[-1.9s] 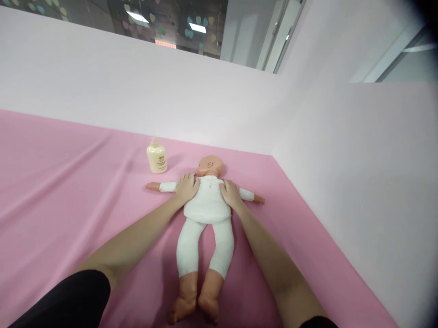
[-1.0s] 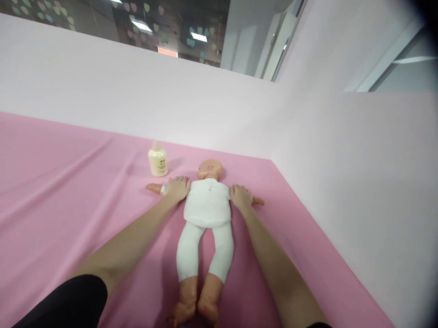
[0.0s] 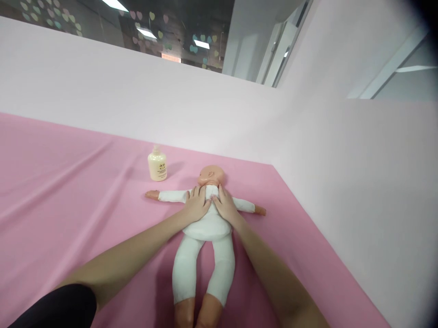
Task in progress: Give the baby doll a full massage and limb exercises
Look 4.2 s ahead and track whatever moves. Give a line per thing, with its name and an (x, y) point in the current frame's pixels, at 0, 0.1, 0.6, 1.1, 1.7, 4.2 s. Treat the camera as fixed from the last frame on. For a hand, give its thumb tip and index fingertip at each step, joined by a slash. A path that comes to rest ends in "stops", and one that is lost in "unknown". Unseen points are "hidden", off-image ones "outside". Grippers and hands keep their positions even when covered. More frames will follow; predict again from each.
baby doll in white outfit: (209, 220) (209, 220) (209, 220) (209, 220) (209, 220) (208, 212)
left hand: (209, 199)/(206, 187) (209, 197)/(205, 188) (190, 187)/(187, 189) (188, 187)/(185, 189) (201, 192)/(198, 193) (197, 186)/(203, 191)
right hand: (213, 195)/(219, 185) (216, 194)/(218, 185) (229, 194)/(227, 196) (234, 194)/(233, 199) (214, 198)/(218, 187) (218, 210)/(220, 199)

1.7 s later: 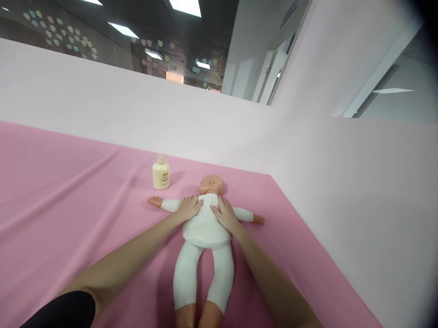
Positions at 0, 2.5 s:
baby doll in white outfit: (207, 227) (209, 218)
right hand: (214, 205)/(218, 195) (218, 217)/(219, 207)

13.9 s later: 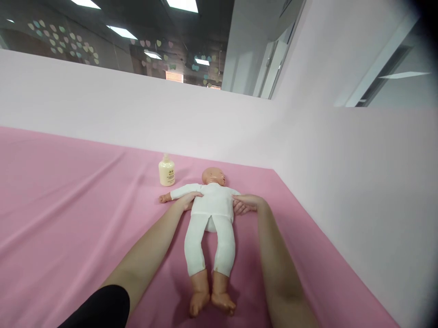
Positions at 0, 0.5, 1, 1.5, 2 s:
left hand: (204, 197)/(207, 197) (204, 200)/(203, 208) (171, 159)/(169, 151) (228, 181)/(227, 175) (214, 177)/(215, 171)
right hand: (231, 194)/(232, 207) (205, 198)/(202, 191) (204, 199)/(201, 193) (202, 202)/(199, 199) (212, 183)/(213, 173)

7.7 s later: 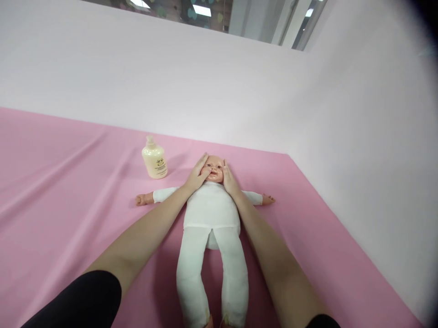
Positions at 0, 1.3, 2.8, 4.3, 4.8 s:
left hand: (210, 168)/(210, 154) (209, 164)/(206, 157) (212, 170)/(207, 157) (201, 162)/(202, 157) (211, 169)/(208, 157)

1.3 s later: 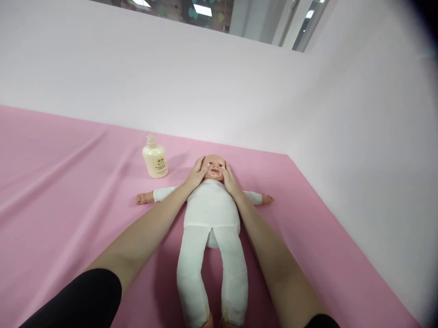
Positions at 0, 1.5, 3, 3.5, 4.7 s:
left hand: (209, 164)/(206, 156) (212, 169)/(207, 157) (201, 161)/(203, 156) (211, 168)/(208, 157) (200, 162)/(203, 161)
right hand: (222, 167)/(223, 159) (220, 167)/(220, 160) (220, 167)/(223, 159) (218, 168)/(223, 157) (226, 166)/(218, 169)

